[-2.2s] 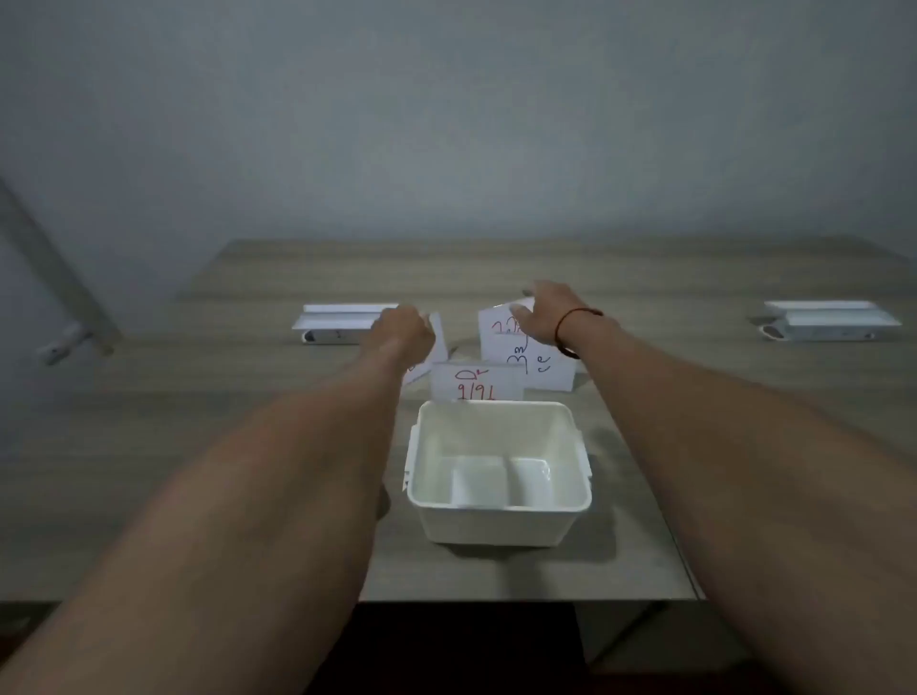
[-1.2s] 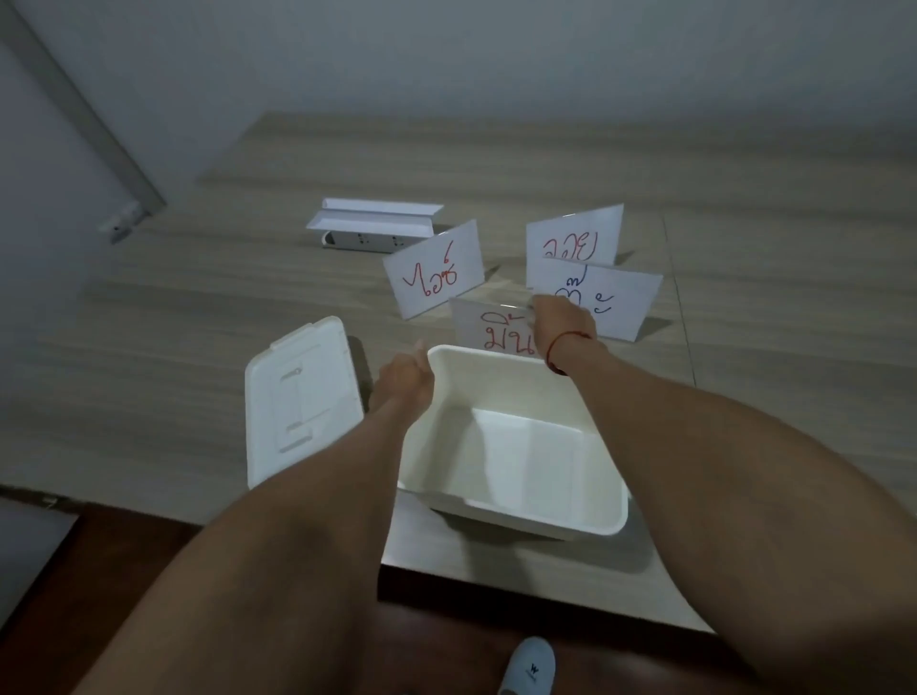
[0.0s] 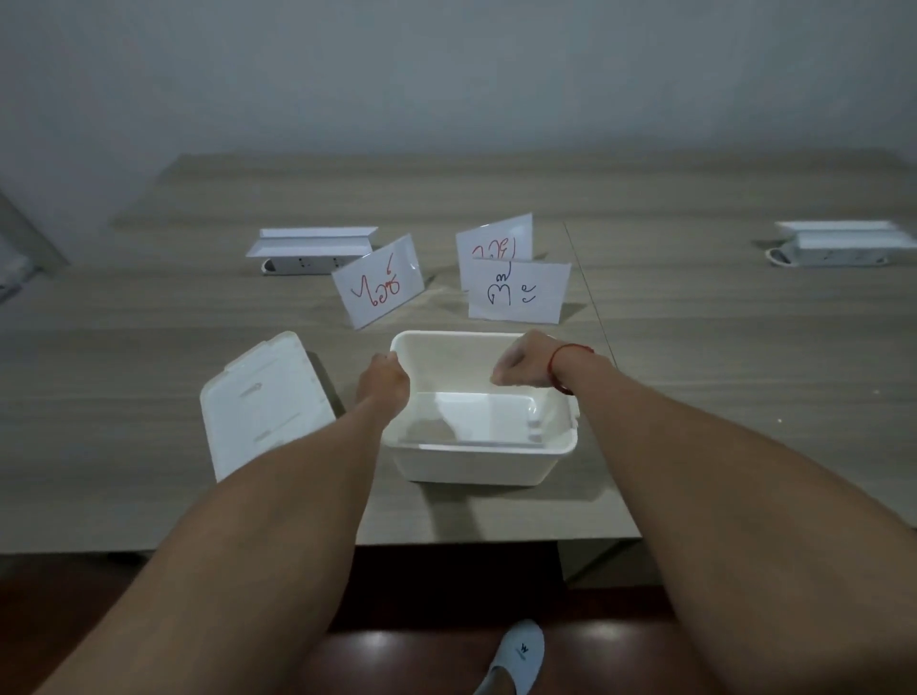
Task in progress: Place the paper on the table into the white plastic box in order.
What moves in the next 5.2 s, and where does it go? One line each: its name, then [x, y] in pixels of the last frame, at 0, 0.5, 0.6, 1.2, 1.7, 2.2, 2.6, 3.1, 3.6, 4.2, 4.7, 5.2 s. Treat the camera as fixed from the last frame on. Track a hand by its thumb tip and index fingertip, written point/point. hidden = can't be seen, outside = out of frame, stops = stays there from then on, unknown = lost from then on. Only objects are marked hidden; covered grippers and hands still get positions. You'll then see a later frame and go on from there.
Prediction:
white plastic box: [480, 408] [489, 332] [490, 325] [489, 319] [486, 329] [482, 328] [477, 329] [468, 311] [463, 304] [466, 319] [459, 305] [456, 293]
paper card with blue text: [517, 291] [508, 271] [507, 270] [498, 260] [501, 257] [467, 340] [466, 326] [466, 326] [466, 326] [466, 326] hidden hidden
paper card with red text ไอซ์: [380, 281] [380, 281] [380, 281] [380, 281] [380, 281] [380, 281] [380, 281] [391, 266] [377, 244] [460, 260] [458, 324] [453, 318]
left hand: [390, 355]/[389, 370] [405, 295]/[403, 311] [407, 290]/[406, 305] [410, 280]/[403, 295] [406, 315]/[402, 318] [407, 313]/[400, 314] [385, 272]/[381, 287] [382, 248]/[373, 250] [364, 240]/[363, 227] [446, 241]/[447, 237] [442, 276]/[430, 291] [388, 278]/[380, 277]
right hand: [492, 381]/[503, 383] [519, 267]/[520, 256] [522, 260]/[522, 246] [518, 245]/[506, 243] [516, 219]/[499, 217] [477, 340]/[471, 345] [482, 293]/[485, 276] [456, 268]/[453, 263] [472, 270]/[481, 241] [534, 301]/[540, 288] [533, 300]/[536, 292] [522, 238]/[532, 263]

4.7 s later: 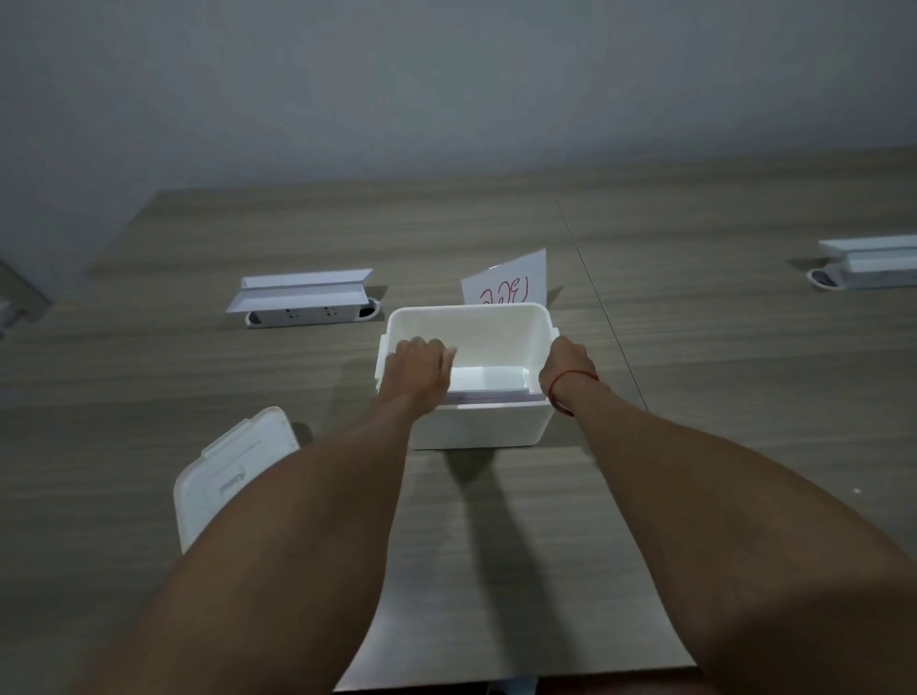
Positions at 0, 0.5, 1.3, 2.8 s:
paper card with red text จอย: [506, 284] [506, 284] [499, 280] [458, 372]
left hand: [449, 345]/[435, 358] [386, 341]/[377, 337] [388, 294]/[385, 323] [380, 352]/[381, 352]
right hand: [558, 367]/[560, 353] [541, 291]/[552, 316] [505, 270]/[497, 271] [448, 367]/[454, 371]

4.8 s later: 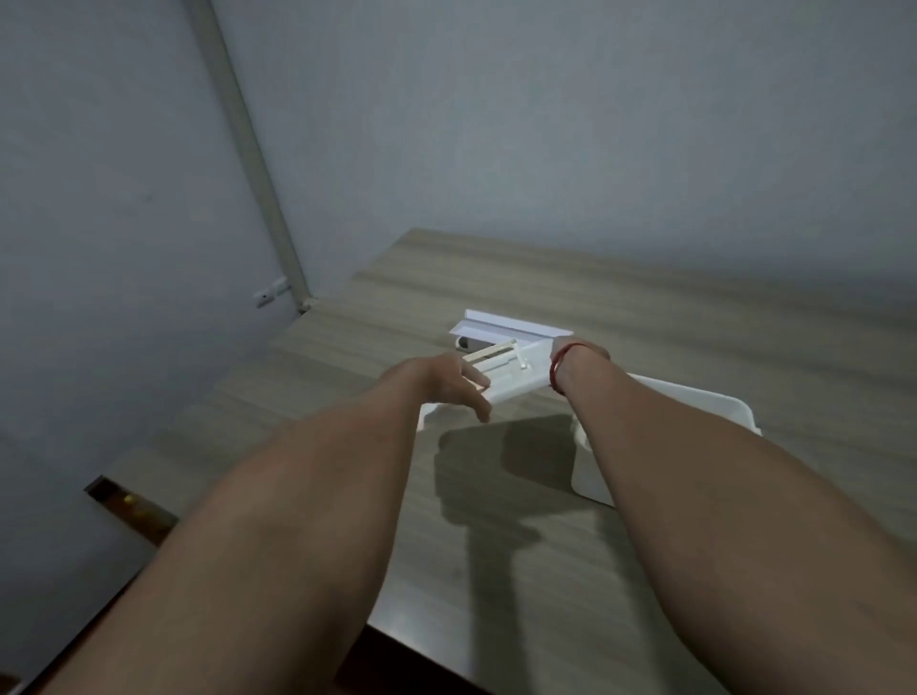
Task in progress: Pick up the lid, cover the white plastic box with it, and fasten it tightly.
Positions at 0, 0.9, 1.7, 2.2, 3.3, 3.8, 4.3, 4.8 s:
white plastic lid with handle: [502, 373] [673, 397] [667, 424] [665, 427] [667, 429] [666, 428] [665, 428] [663, 408]
left hand: [486, 419]/[488, 397] [606, 369]/[585, 378] [597, 393]/[577, 398] [595, 393]/[567, 400] [593, 390]/[586, 408] [592, 389]/[586, 397] [634, 399]/[580, 391] [625, 389]/[580, 377]
right hand: [553, 356]/[556, 344] [780, 402]/[794, 420] [761, 442]/[769, 457] [757, 438]/[766, 461] [756, 434]/[766, 451] [761, 440]/[762, 442] [720, 420]/[759, 443] [717, 414]/[756, 423]

